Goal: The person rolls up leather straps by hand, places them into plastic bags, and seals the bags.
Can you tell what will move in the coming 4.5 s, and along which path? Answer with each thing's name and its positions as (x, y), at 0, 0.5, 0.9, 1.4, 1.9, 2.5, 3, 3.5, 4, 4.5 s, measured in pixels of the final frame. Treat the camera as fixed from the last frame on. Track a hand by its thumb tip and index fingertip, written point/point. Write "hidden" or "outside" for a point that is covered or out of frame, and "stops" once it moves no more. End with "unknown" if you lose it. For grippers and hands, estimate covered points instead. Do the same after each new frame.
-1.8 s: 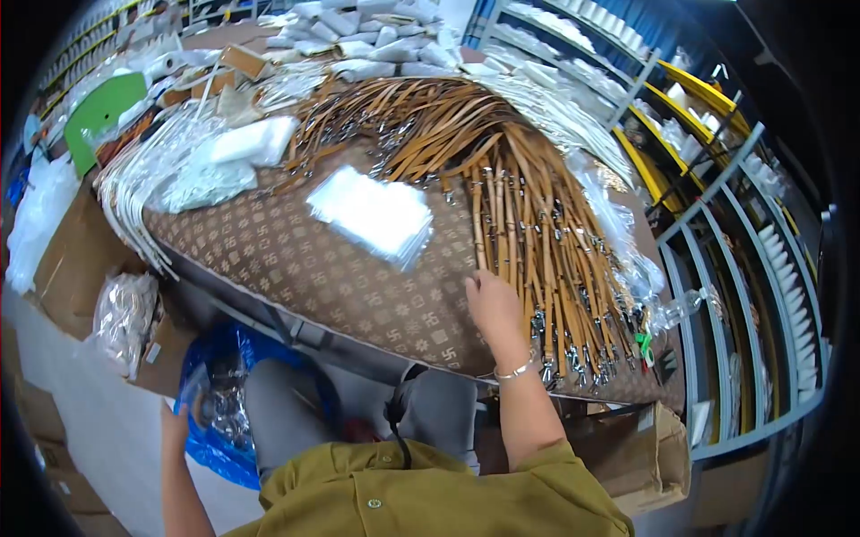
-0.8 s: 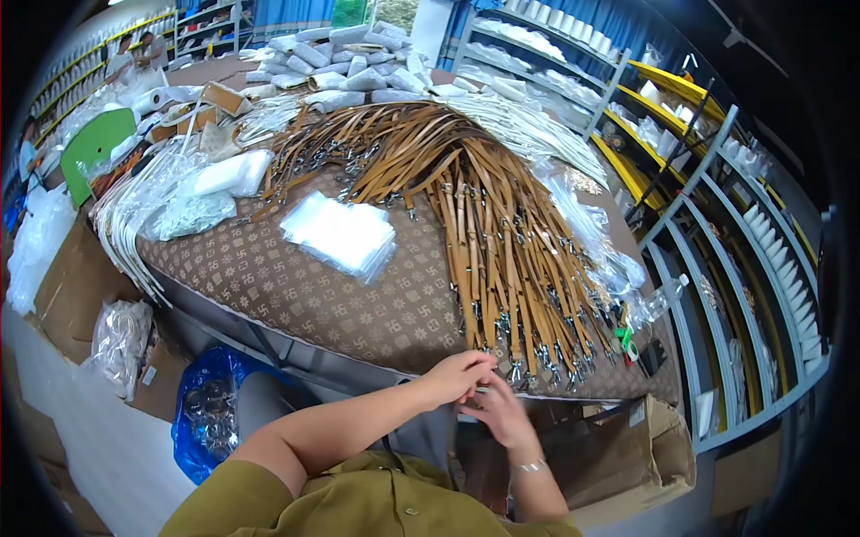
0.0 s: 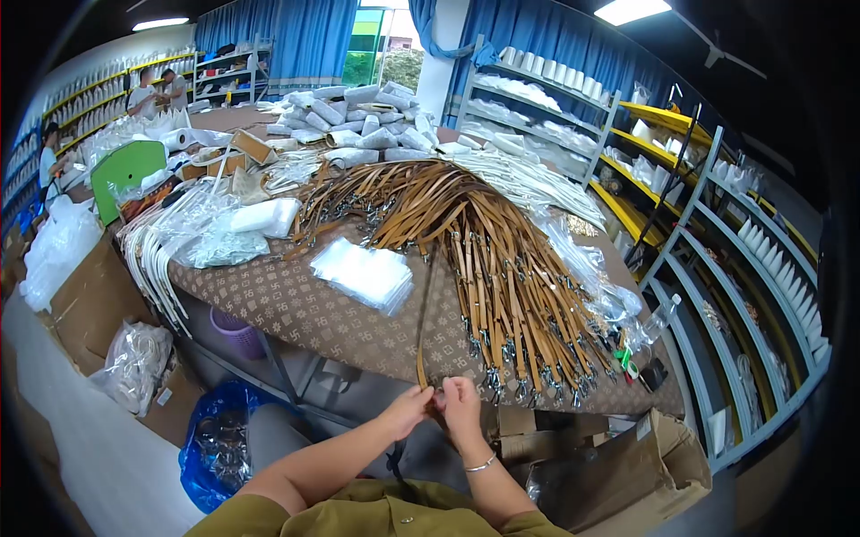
brown leather strap with metal clasps: (421, 352) (455, 390) (458, 456) (367, 438) (366, 415) (400, 411) (389, 406) (366, 401) (391, 397) (365, 389)
left hand: (433, 390)/(441, 399) (465, 442)/(473, 414) (335, 453)/(338, 462) (332, 467)/(337, 479) (310, 435)/(327, 449) (396, 435)/(403, 435) (381, 403)/(397, 419) (364, 364)/(379, 363) (381, 397)/(397, 414) (363, 355)/(374, 348)
right hand: (444, 379)/(440, 384) (484, 451)/(475, 451) (581, 464)/(569, 458) (415, 439)/(401, 422) (428, 394)/(424, 385) (413, 413)/(412, 399) (405, 402)/(398, 377) (377, 451)/(380, 452) (404, 393)/(398, 382) (386, 443)/(390, 437)

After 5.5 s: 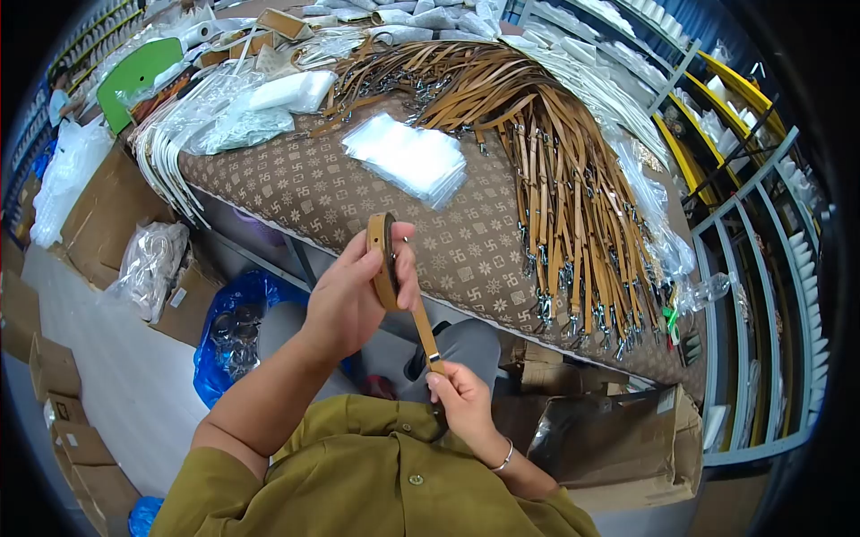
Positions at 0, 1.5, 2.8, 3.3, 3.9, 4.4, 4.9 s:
brown leather strap with metal clasps: (387, 268) (464, 237) (470, 232) (458, 286) (454, 300) (496, 273) (462, 265)
clear zip plastic bag: hidden hidden (420, 152) (463, 219) (463, 222) (473, 224) (453, 245)
left hand: (375, 243)/(414, 231) (442, 235)/(455, 226) (424, 151)/(420, 156) (453, 257)/(448, 253) (460, 257)/(457, 252) (474, 250)/(471, 248) (455, 254)/(467, 260)
right hand: (430, 379)/(431, 369) (445, 266)/(485, 210) (457, 249)/(486, 214) (446, 305)/(472, 259) (444, 312)/(469, 263) (475, 295)/(511, 253) (450, 289)/(491, 255)

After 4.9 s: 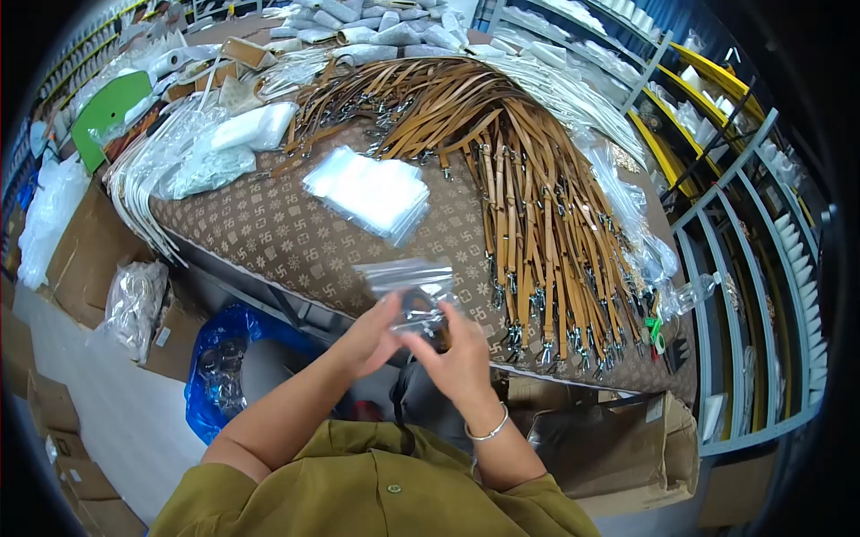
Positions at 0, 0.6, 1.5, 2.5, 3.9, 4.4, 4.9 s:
brown leather strap with metal clasps: (421, 311) (407, 288) (472, 347) hidden (460, 363) (437, 362) (417, 374)
clear zip plastic bag: (410, 293) (395, 283) (458, 336) (489, 340) (463, 357) (441, 356) (419, 366)
left hand: (411, 302)/(426, 306) (415, 310)/(435, 304) (457, 323)/(448, 288) (479, 337)/(476, 328) (452, 348)/(453, 341) (409, 342)/(412, 337) (393, 365)/(394, 361)
right hand: (411, 336)/(449, 300) (417, 331)/(439, 288) (505, 320)/(499, 314) (499, 327)/(498, 321) (468, 348)/(468, 342) (483, 350)/(486, 343) (448, 374)/(447, 364)

